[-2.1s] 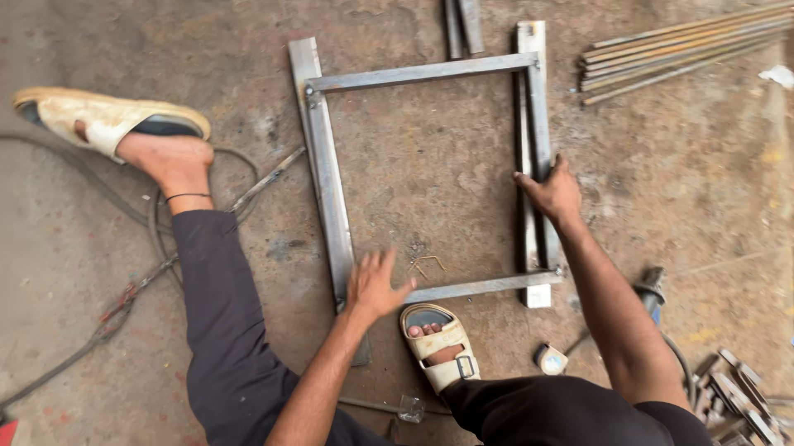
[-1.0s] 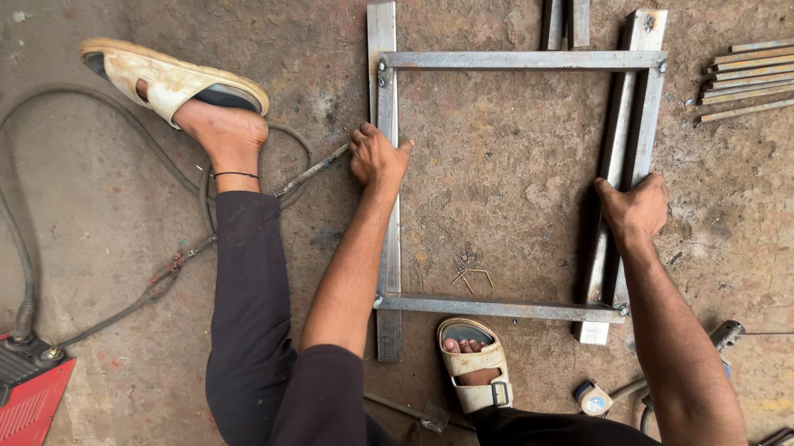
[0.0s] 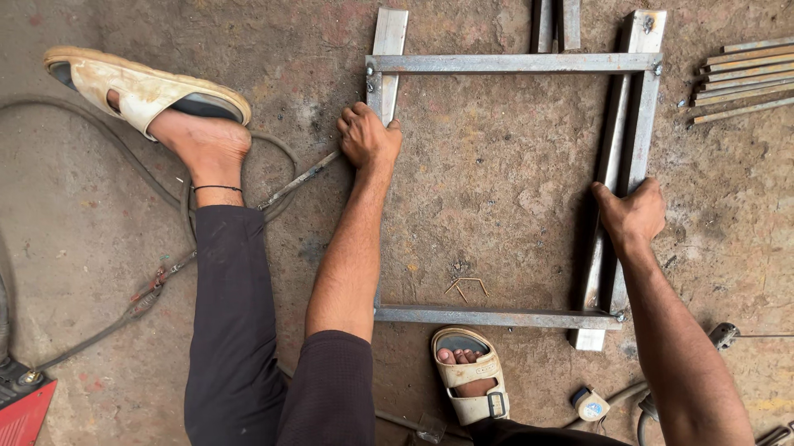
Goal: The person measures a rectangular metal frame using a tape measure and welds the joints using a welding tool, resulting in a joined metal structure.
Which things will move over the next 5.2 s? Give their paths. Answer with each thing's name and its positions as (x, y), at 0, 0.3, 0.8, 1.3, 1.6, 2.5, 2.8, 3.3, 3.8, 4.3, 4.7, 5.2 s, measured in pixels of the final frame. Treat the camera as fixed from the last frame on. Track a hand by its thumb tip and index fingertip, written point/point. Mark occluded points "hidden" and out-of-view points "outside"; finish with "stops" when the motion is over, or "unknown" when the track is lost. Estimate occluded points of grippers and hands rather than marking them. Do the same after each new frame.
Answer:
rectangular welded metal frame: (506, 191) (505, 192) (495, 190) (491, 191) (489, 183) (489, 183) (489, 183) (489, 183) (499, 184) (492, 192) (512, 179) (464, 199)
shiny steel support tube: (612, 176) (612, 176) (612, 176) (612, 176) (612, 176) (603, 196) (613, 204) (617, 207) (604, 187) stops
welding electrode holder with blue lever: (721, 339) (721, 339) (721, 339) (721, 339) (721, 339) (721, 339) (721, 339) (721, 339) (682, 369) (720, 400) (753, 417) (632, 338)
left hand: (398, 124)/(354, 111) (400, 121)/(355, 113) (398, 121)/(348, 107) (396, 121)/(350, 110) (319, 216)/(297, 212) (397, 324)/(354, 306) (398, 323)/(357, 306) (400, 322)/(354, 302) (450, 338)/(429, 301) (452, 346)/(454, 305) (466, 329)/(461, 296) (261, 312)/(243, 293)
right hand: (598, 188)/(632, 193) (598, 188)/(632, 194) (602, 190)/(637, 196) (599, 190)/(640, 194) (684, 293)/(702, 286) (568, 349)/(603, 348) (567, 352)/(601, 357) (567, 350)/(613, 352) (645, 400)/(697, 419) (697, 439)/(708, 435) outside outside/(614, 429)

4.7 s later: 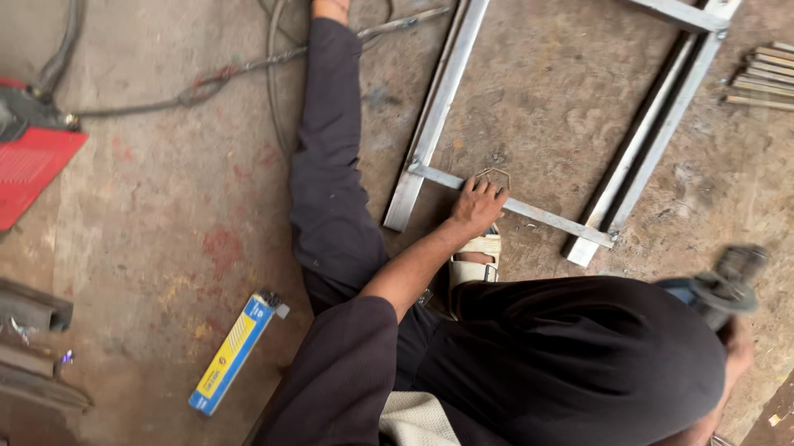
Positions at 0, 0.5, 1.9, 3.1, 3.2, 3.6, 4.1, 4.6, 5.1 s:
rectangular welded metal frame: (561, 99) (533, 88) (533, 88) (548, 79) (547, 75) (547, 72) (546, 75) (547, 82) (553, 85)
welding electrode holder with blue lever: (720, 297) (643, 221) (619, 223) (588, 217) (591, 214) (592, 213) (596, 214) (591, 218) (592, 222)
metal grounding rod on cable: (360, 37) (360, 37) (331, 57) (378, 61) stops
left hand: (499, 216)/(501, 187) (380, 98)/(366, 80) (363, 73)/(357, 64) (511, 194)/(508, 177) (510, 193)/(506, 178) (513, 189)/(511, 171) (516, 191)/(512, 175) (514, 195)/(512, 181) (517, 198)/(516, 185)
right hand: (684, 312)/(724, 305) (625, 254)/(652, 231) (599, 218)/(625, 185) (567, 236)/(573, 193) (572, 233)/(578, 190) (568, 232)/(575, 188) (569, 233)/(576, 191) (566, 236)/(571, 195) (569, 238)/(573, 197)

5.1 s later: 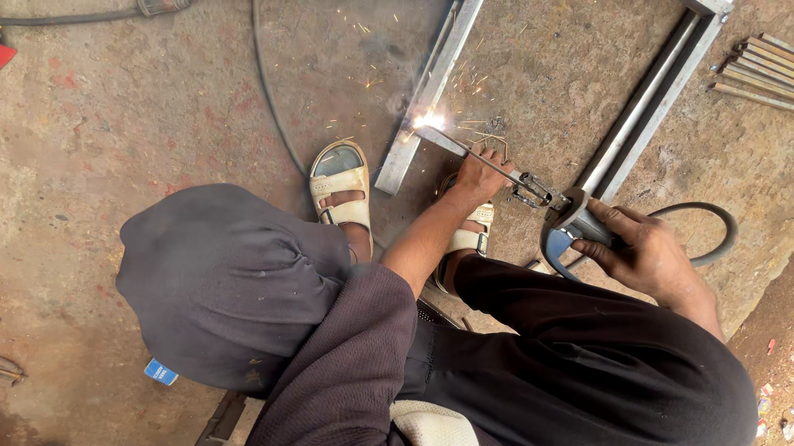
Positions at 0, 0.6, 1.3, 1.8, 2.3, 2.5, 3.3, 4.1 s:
rectangular welded metal frame: (562, 67) (566, 85) (574, 93) (567, 94) stops
welding electrode holder with blue lever: (579, 221) (696, 377) (639, 371) (631, 369) (641, 375) (635, 372) (652, 379) (645, 371)
right hand: (581, 248)/(592, 205) (673, 407)/(722, 381) (631, 410)/(650, 389) (618, 408)/(643, 388) (638, 413)/(652, 393) (636, 414)/(647, 395) (646, 414)/(667, 396) (639, 414)/(659, 394)

